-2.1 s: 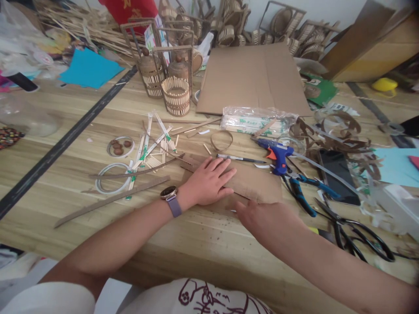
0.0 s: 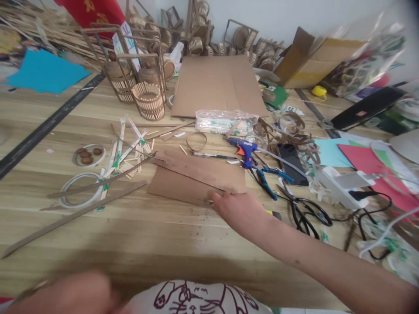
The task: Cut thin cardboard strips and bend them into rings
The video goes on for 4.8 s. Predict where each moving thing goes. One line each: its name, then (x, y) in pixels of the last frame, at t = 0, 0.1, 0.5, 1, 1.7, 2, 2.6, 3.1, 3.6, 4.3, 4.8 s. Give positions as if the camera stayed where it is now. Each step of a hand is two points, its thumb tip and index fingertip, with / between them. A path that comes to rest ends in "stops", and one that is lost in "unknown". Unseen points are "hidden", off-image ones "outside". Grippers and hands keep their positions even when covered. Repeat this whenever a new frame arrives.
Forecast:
yellow and black utility knife: (245, 208) (245, 208) (246, 206) (247, 207) (255, 208) (258, 210) (267, 212) (277, 217) (281, 219) (275, 218) (233, 206)
right hand: (228, 204)/(220, 205) (229, 204)/(220, 203) (229, 204)/(221, 205) (230, 203)/(221, 204) (238, 204)/(228, 206) (240, 205)/(232, 207) (242, 206)/(240, 205) (253, 209)/(254, 211) (258, 213)/(263, 217) (249, 209)/(256, 212) (209, 201)/(214, 203)

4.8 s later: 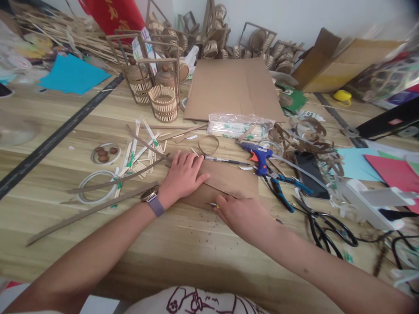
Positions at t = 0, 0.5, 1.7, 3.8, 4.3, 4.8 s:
yellow and black utility knife: (245, 215) (248, 215) (272, 221) hidden (261, 223) (250, 216)
right hand: (219, 207)/(224, 210) (223, 208)/(225, 210) (249, 213)/(240, 214) unknown

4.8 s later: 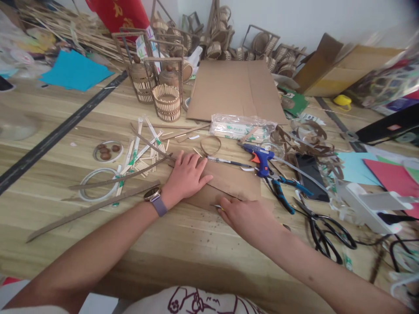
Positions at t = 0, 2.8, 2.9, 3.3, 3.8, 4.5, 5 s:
yellow and black utility knife: (251, 217) hidden hidden (254, 223) (250, 219) (252, 219) (275, 226)

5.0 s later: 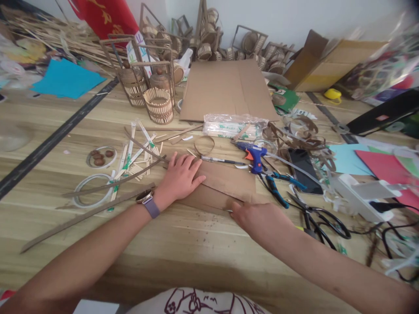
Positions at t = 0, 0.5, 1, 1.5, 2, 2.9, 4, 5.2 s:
yellow and black utility knife: (270, 222) (306, 237) (304, 239) (237, 215) (228, 211) (228, 210) (263, 217) (229, 211)
left hand: (203, 176)/(200, 161) (203, 175)/(200, 161) (210, 180)/(204, 164) (205, 180)/(205, 166) (207, 183)/(206, 169) (208, 186)/(207, 167) (208, 188)/(208, 167) (209, 189)/(210, 170)
right hand: (246, 213)/(239, 215) (273, 222)/(270, 221) (271, 226)/(277, 227) (211, 211)/(216, 211) (203, 208)/(206, 207) (208, 205)/(202, 201) (237, 211)/(236, 211) (213, 207)/(204, 204)

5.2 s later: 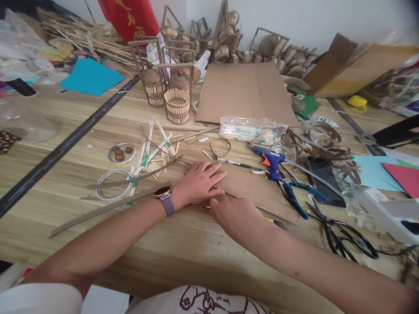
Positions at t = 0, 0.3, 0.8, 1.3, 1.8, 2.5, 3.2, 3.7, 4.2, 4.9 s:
yellow and black utility knife: (245, 216) (255, 219) (276, 226) (264, 222) (246, 215) (251, 217) (273, 224) (284, 225) (257, 221) (249, 218)
right hand: (228, 211)/(218, 207) (238, 215)/(229, 214) (246, 215)/(247, 219) (236, 214)/(240, 214) (218, 210)/(221, 209) (232, 213)/(225, 212) (243, 215)/(242, 216) (255, 217)/(253, 216) (230, 215)/(235, 216) (230, 212)/(223, 211)

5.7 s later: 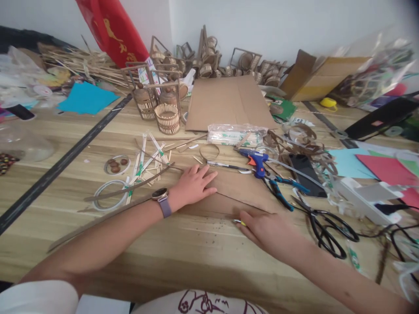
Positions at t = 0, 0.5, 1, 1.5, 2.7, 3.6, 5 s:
yellow and black utility knife: (266, 232) (262, 235) (236, 227) (232, 225) (236, 225) (241, 224) (234, 225)
left hand: (216, 189)/(215, 174) (218, 192)/(208, 177) (222, 203)/(218, 179) (220, 204)/(218, 181) (221, 207)/(222, 184) (220, 202)/(221, 185) (220, 203)/(222, 185)
right hand: (239, 223)/(245, 225) (237, 228)/(242, 231) (211, 230)/(215, 228) (214, 226)/(213, 228) (217, 227)/(212, 226) (219, 225)/(220, 226) (217, 226)/(214, 228)

